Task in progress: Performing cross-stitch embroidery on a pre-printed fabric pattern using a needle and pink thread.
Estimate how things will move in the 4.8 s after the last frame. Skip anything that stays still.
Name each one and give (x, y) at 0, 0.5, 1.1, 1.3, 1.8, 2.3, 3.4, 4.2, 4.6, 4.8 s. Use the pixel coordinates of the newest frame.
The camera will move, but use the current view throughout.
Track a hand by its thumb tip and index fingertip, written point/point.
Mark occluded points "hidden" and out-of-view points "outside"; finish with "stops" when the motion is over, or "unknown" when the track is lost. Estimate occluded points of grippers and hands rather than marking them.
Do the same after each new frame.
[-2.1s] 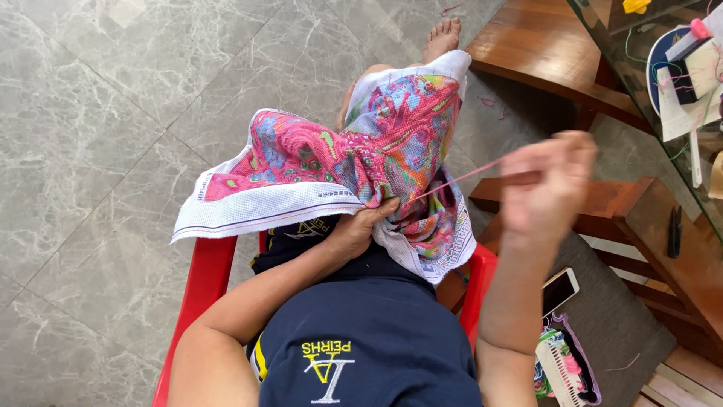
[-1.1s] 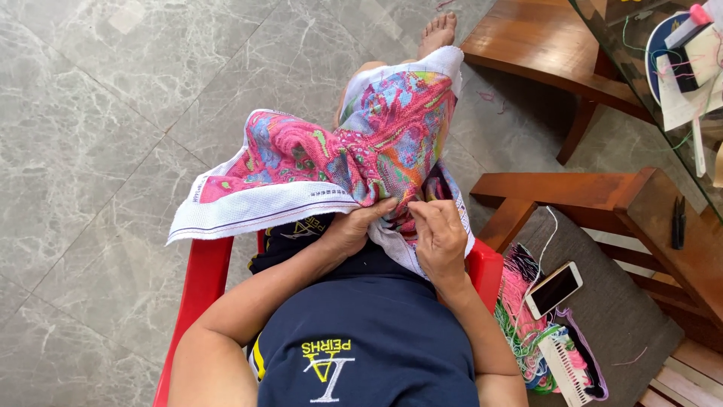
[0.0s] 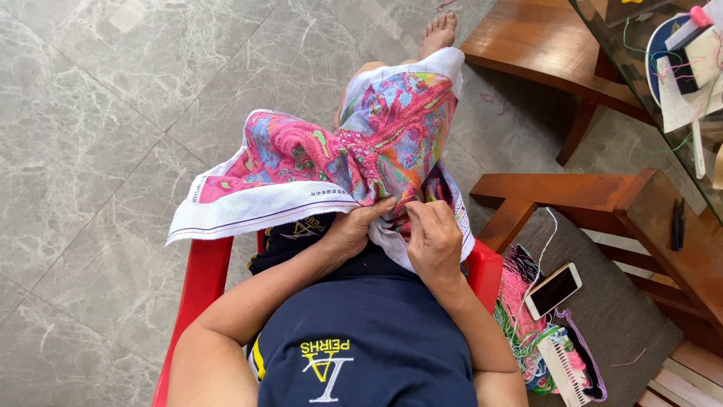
colorful printed cross-stitch fabric: (359, 158) (358, 158) (359, 158) (359, 158) (359, 160) (358, 159) (363, 153) (395, 119) (349, 118) (364, 147)
needle with pink thread: (404, 203) (403, 205) (402, 205) (401, 205) (401, 201) (403, 192) (536, 201) (579, 204) (479, 262) (410, 193)
left hand: (399, 202)/(392, 178) (400, 203)/(391, 179) (396, 204)/(390, 185) (397, 205)/(390, 185) (402, 208)/(395, 186) (404, 199)/(394, 175) (391, 182)/(379, 160) (403, 136)/(418, 127) (374, 169)/(369, 151) (374, 175)/(375, 164)
right hand: (412, 208)/(406, 203) (410, 208)/(405, 206) (407, 207)/(402, 205) (405, 206)/(402, 206) (403, 204)/(404, 194) (404, 192)/(408, 190) (616, 201)/(622, 208) (683, 202)/(668, 207) (497, 263)/(490, 273) (419, 193)/(416, 193)

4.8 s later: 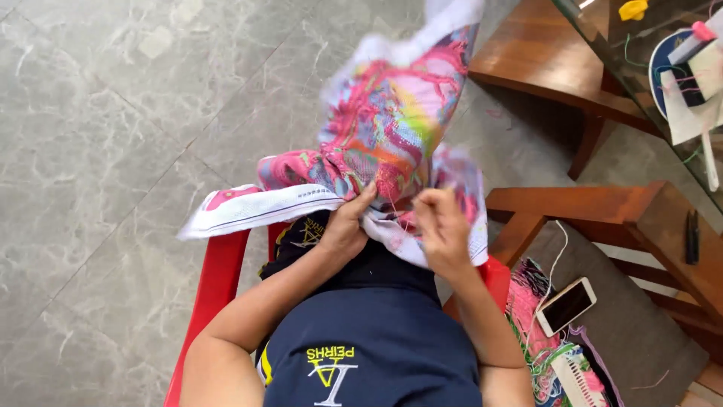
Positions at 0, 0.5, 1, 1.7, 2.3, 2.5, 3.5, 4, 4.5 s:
needle with pink thread: (411, 202) (403, 196) (395, 204) (399, 209) (397, 209) (397, 208) (397, 207) (397, 207) (403, 208)
left hand: (377, 184)/(378, 174) (392, 202)/(388, 183) (394, 207)/(391, 189) (394, 202)/(391, 185) (394, 204)/(390, 185) (395, 205)/(391, 187) (392, 205)/(387, 190) (394, 204)/(387, 190) (402, 206)/(394, 186)
right hand: (419, 202)/(416, 203) (413, 204)/(408, 189) (403, 217)/(393, 203) (405, 210)/(402, 205) (404, 212)/(400, 206) (405, 211)/(398, 206) (401, 208)/(400, 208) (399, 209)/(398, 210) (405, 212)/(408, 205)

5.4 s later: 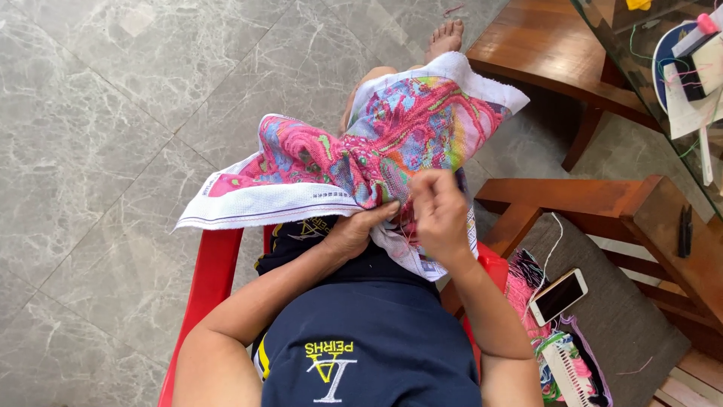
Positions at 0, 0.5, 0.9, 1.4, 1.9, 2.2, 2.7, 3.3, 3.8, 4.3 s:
needle with pink thread: (410, 188) (560, 125) (569, 168) (408, 204) (407, 203) (405, 203) (402, 204) (408, 202) (403, 201) (394, 206)
right hand: (419, 179)/(416, 189) (676, 124)/(658, 121) (673, 153)/(663, 156) (414, 212)/(409, 207) (411, 209)/(407, 205) (411, 207)/(407, 205) (405, 207)/(403, 205) (411, 204)/(413, 198) (403, 204)/(402, 200) (399, 204)/(396, 199)

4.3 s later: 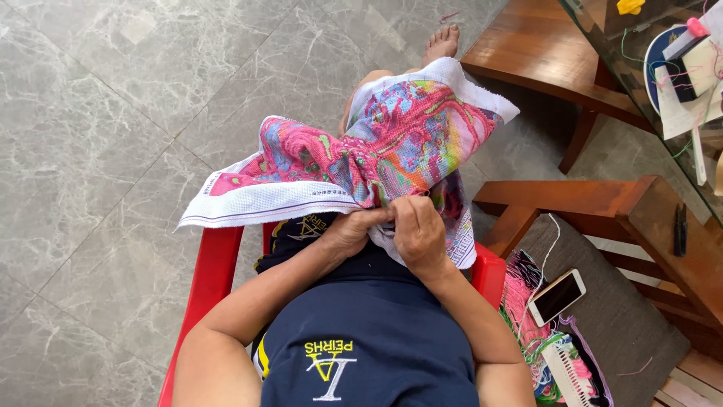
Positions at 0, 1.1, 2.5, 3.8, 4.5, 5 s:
left hand: (397, 215)/(393, 191) (392, 197)/(389, 183) (399, 204)/(396, 184) (398, 203)/(396, 191) (399, 205)/(396, 191) (405, 205)/(399, 182)

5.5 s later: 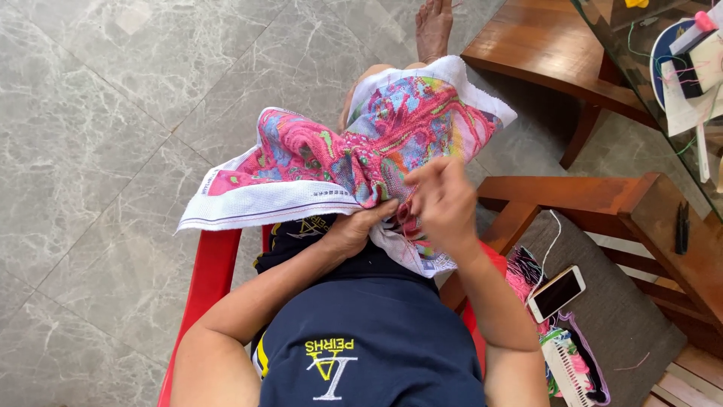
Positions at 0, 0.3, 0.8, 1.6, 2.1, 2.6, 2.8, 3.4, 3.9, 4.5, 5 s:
needle with pink thread: (407, 185) (496, 104) (461, 173) (405, 204) (401, 203) (408, 203) (402, 202) (409, 283) (504, 292) (401, 202) (436, 328)
left hand: (403, 205)/(396, 182) (395, 203)/(390, 184) (398, 209)/(391, 182) (399, 204)/(395, 182) (398, 202)/(394, 180) (403, 206)/(397, 181) (401, 211)/(396, 188) (400, 199)/(393, 179) (397, 206)/(401, 195) (394, 212)/(398, 200) (396, 200)/(391, 183)
right hand: (424, 166)/(421, 174) (558, 87)/(556, 91) (492, 164)/(492, 165) (408, 207)/(407, 206) (402, 204)/(404, 204) (414, 208)/(409, 204) (402, 205)/(405, 196) (418, 321)/(421, 323) (581, 320)/(558, 325) (415, 205)/(404, 199) (441, 281)/(423, 279)

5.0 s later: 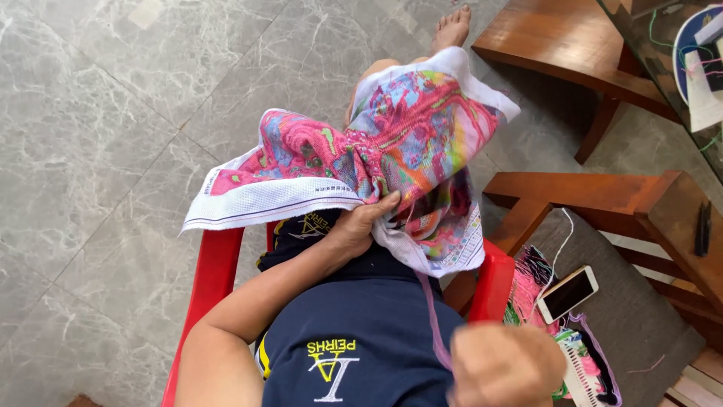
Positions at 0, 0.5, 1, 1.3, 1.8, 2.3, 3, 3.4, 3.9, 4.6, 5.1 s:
needle with pink thread: (438, 333) (411, 200) (414, 203) (412, 202) (412, 202) (414, 200) (408, 201) (412, 195) (436, 195) (478, 207) (413, 205)
left hand: (401, 199)/(396, 181) (407, 205)/(400, 182) (410, 205)/(404, 179) (409, 206)/(403, 182) (409, 208)/(403, 186) (412, 201)/(404, 182) (408, 201)/(401, 187) (412, 208)/(404, 185) (397, 199)/(393, 182) stops
right hand: (444, 285)/(426, 282) (416, 204)/(412, 197) (419, 209)/(415, 201) (417, 208)/(413, 201) (420, 208)/(414, 203) (420, 206)/(416, 201) (409, 203)/(412, 201) (414, 200)/(411, 192) (485, 153)/(478, 154) (521, 186)/(525, 178) (422, 210)/(416, 202)

